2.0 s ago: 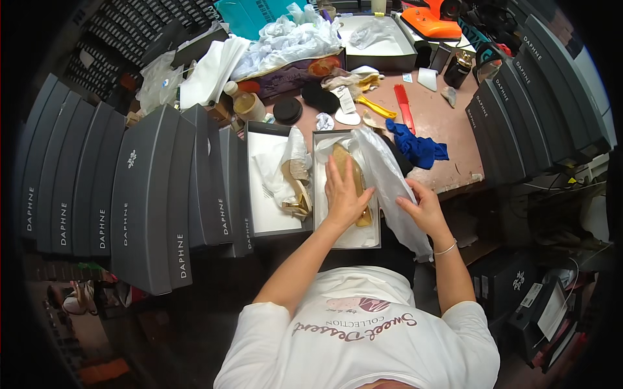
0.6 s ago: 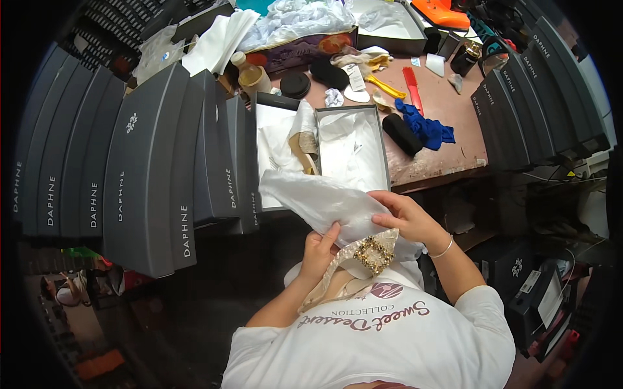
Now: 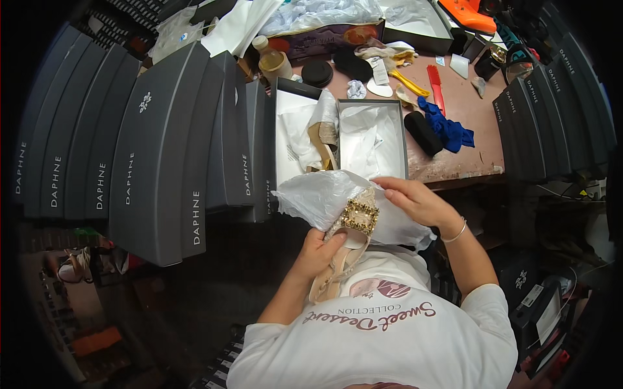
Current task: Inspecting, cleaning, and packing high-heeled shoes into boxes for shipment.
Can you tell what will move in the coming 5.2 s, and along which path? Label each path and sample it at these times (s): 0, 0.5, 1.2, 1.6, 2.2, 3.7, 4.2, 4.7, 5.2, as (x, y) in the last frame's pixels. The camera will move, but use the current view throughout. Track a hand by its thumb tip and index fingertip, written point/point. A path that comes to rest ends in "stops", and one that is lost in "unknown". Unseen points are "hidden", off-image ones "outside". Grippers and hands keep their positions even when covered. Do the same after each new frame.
beige jeweled high-heeled shoe: (348, 243) (350, 249) (364, 255) (362, 246) (361, 238) (349, 218) (346, 225) (348, 230) (354, 232)
white tissue paper sheet: (336, 202) (345, 208) (373, 198) (357, 197) (362, 204) (365, 182) (330, 180) (341, 202) (348, 199)
left hand: (344, 236)/(349, 214) (348, 232)/(352, 213) (362, 250)/(370, 228) (356, 248)/(363, 228) (345, 243)/(354, 224) (345, 208)/(337, 176) (333, 198)/(318, 177) (348, 209)/(335, 181) (348, 210)/(335, 178)
right hand: (384, 195)/(374, 177) (364, 214)/(348, 197) (373, 168)/(362, 170) (409, 227)/(393, 198) (398, 212)/(386, 202) (386, 177)/(390, 165) (330, 206)/(335, 201) (365, 248)/(356, 229) (369, 231)/(362, 220)

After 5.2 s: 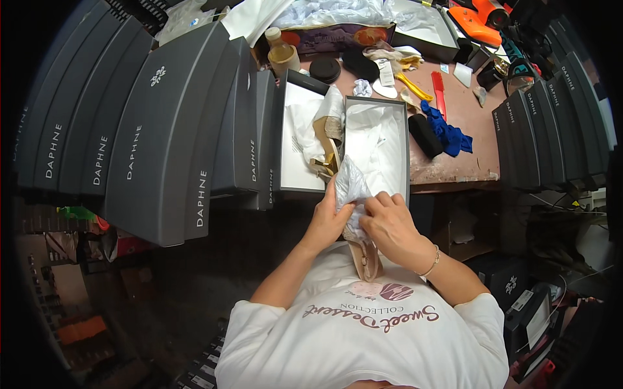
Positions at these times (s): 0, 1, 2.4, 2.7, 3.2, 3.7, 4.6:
beige jeweled high-heeled shoe: (356, 226) (349, 217) (361, 156) (365, 152) stops
beige jeweled high-heeled shoe: (328, 134) (328, 134) (332, 126) (313, 128) (310, 159) (332, 207) (326, 144)
white tissue paper sheet: (351, 193) (340, 185) (361, 124) (366, 123) (363, 120) (359, 116) (364, 126)
white shoe dust bag: (304, 128) (304, 128) (304, 128) (330, 127) (353, 139) (328, 104) (328, 104)
left hand: (349, 204)/(337, 173) (337, 206)/(317, 167) (335, 135)/(321, 107) (316, 132)/(296, 104) (311, 155)/(297, 131) (326, 194)/(331, 181) (314, 178)/(331, 152)
right hand: (370, 226)/(364, 215) (356, 199)/(352, 179) (360, 160)/(362, 140) (366, 172)/(368, 147) (354, 134)/(350, 122) (339, 144)/(329, 136) (371, 167)/(366, 160)

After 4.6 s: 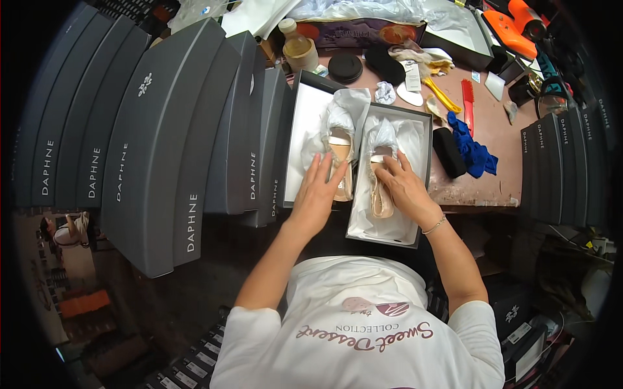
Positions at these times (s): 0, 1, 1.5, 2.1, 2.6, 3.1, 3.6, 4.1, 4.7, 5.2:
beige jeweled high-heeled shoe: (383, 170) (392, 226) (404, 170) (390, 165) (390, 165) (390, 165) (399, 197) (359, 246) (353, 244) (358, 220)
beige jeweled high-heeled shoe: (340, 154) (348, 226) (331, 219) (339, 238) (345, 269) (325, 170) (338, 151) stops
white tissue paper sheet: (383, 137) (391, 274) (402, 213) (388, 199) (388, 199) (388, 199) (405, 240) (356, 279) (341, 279) (350, 263)
black cleaning sponge: (449, 152) (449, 152) (449, 152) (440, 159) (370, 222) (397, 185) (420, 192) (375, 196) (367, 200) (454, 111)
left hand: (323, 189)/(344, 163) (345, 212)/(360, 189) (318, 197)/(342, 201) (344, 235)/(355, 217) (357, 261)/(365, 247) (336, 151)/(313, 116) (353, 162)/(379, 165) (360, 240)/(362, 190) (357, 250)/(362, 203) (356, 242)/(357, 190)
right hand: (387, 182)/(381, 174) (405, 200)/(376, 202) (403, 163)/(395, 167) (438, 165)/(443, 145) (390, 229)/(373, 223) (399, 184)/(393, 165) (422, 200)/(416, 186) (400, 214)/(389, 196) (405, 196)/(389, 185) (454, 132)/(457, 113)

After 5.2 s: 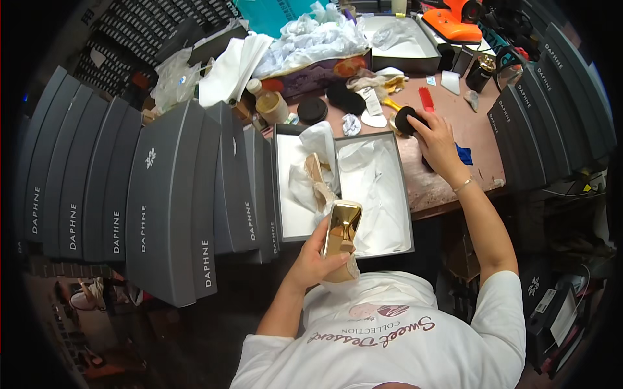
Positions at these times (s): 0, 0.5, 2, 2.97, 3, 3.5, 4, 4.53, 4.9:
beige jeweled high-heeled shoe: (342, 238) (433, 197) (414, 150) (414, 208) (414, 212) hidden hidden hidden hidden
white tissue paper sheet: (343, 275) (424, 167) (409, 136) hidden hidden hidden hidden hidden hidden
black cleaning sponge: (410, 123) (469, 132) stops
white shoe dust bag: (376, 193) (376, 193) (335, 175) (381, 163) (382, 162) (409, 168) (416, 182) (402, 180) (421, 144)
left hand: (348, 258)/(339, 215) (357, 203)/(355, 173) (330, 180)/(326, 178) (363, 188)/(365, 176) (364, 185)/(366, 175) (425, 245)/(437, 235) (397, 251)/(374, 212) (397, 243)/(400, 241) (362, 206)/(341, 186)
right hand: (413, 140)/(410, 123) (443, 240)/(431, 202) (423, 180)/(416, 154) (440, 203)/(419, 193) (440, 206)/(418, 200) (421, 201)/(412, 180) (430, 211)/(429, 186) (392, 223)/(393, 197) (416, 168)/(414, 144)

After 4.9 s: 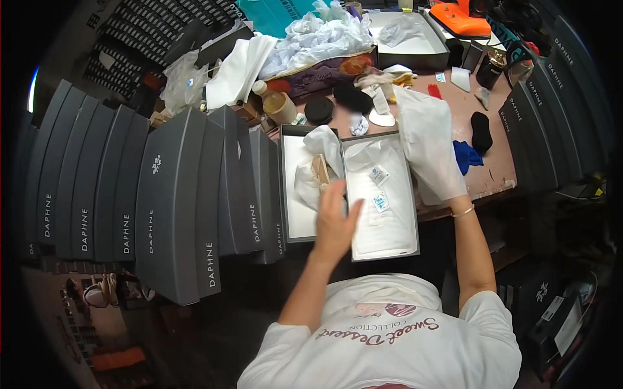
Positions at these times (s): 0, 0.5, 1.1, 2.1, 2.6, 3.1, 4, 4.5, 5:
beige jeweled high-heeled shoe: (322, 180) (313, 198) (399, 247) (367, 240) hidden hidden hidden hidden hidden
white shoe dust bag: (428, 144) (439, 149) (432, 161) stops
white shoe dust bag: (316, 163) (316, 163) (327, 171) (340, 190) (364, 179) (513, 156) (488, 153) stops
translucent ribbed box liner sheet: (381, 199) (381, 199) (381, 199) (381, 199) (381, 199) (381, 199) (381, 199) (368, 202) (360, 209)
small gray-printed sachet: (378, 175) (378, 175) (378, 175) (378, 175) (378, 175) (378, 175) (371, 188) (367, 195) (355, 200)
left hand: (367, 208)/(346, 188) (329, 213)/(325, 211) (315, 156)/(304, 125) (326, 227)/(325, 208) (384, 243)/(398, 227) (385, 216)/(385, 189) (381, 206)/(383, 200) (371, 210)/(372, 200) (359, 205)/(356, 198)
right hand: (424, 169)/(422, 144) (427, 187)/(424, 180) (407, 279)/(399, 238) (392, 222)/(368, 231) (385, 197)/(365, 189) (493, 171)/(492, 165) (397, 213)/(396, 199) (396, 195)/(401, 194) (398, 178)/(400, 173)

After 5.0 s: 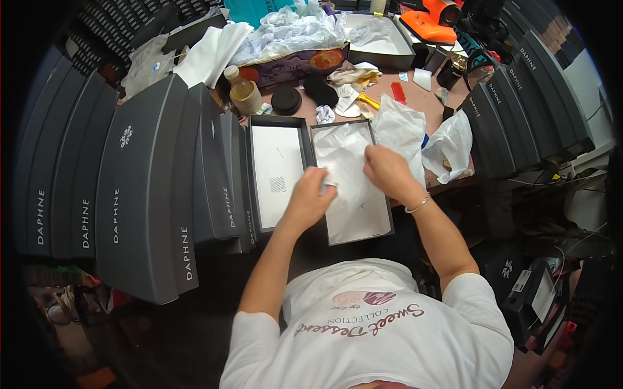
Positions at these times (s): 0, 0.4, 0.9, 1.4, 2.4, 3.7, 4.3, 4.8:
white shoe dust bag: (401, 134) (401, 134) (401, 134) (401, 134) (399, 122) (413, 130) (406, 155) (408, 151)
translucent ribbed box liner sheet: (350, 183) (330, 184) (348, 190) (336, 175) (342, 171) (347, 175) (377, 172) (349, 175)
small gray-printed sachet: (326, 186) (281, 196) (264, 198) (257, 219) (261, 223) (258, 220) (264, 218) (262, 224)
left hand: (330, 190)/(326, 184) (300, 188)/(301, 181) (275, 184)/(277, 180) (263, 206)/(264, 202) (268, 213)/(268, 208) (269, 212)/(266, 206) (272, 211)/(271, 206) (273, 212)/(273, 208)
right hand: (368, 164)/(370, 160) (317, 189)/(315, 181) (433, 175)/(437, 162) (336, 209)/(323, 169) (395, 149)/(403, 138) (414, 128)/(415, 119) (398, 120)/(403, 111) (408, 148)/(409, 140)

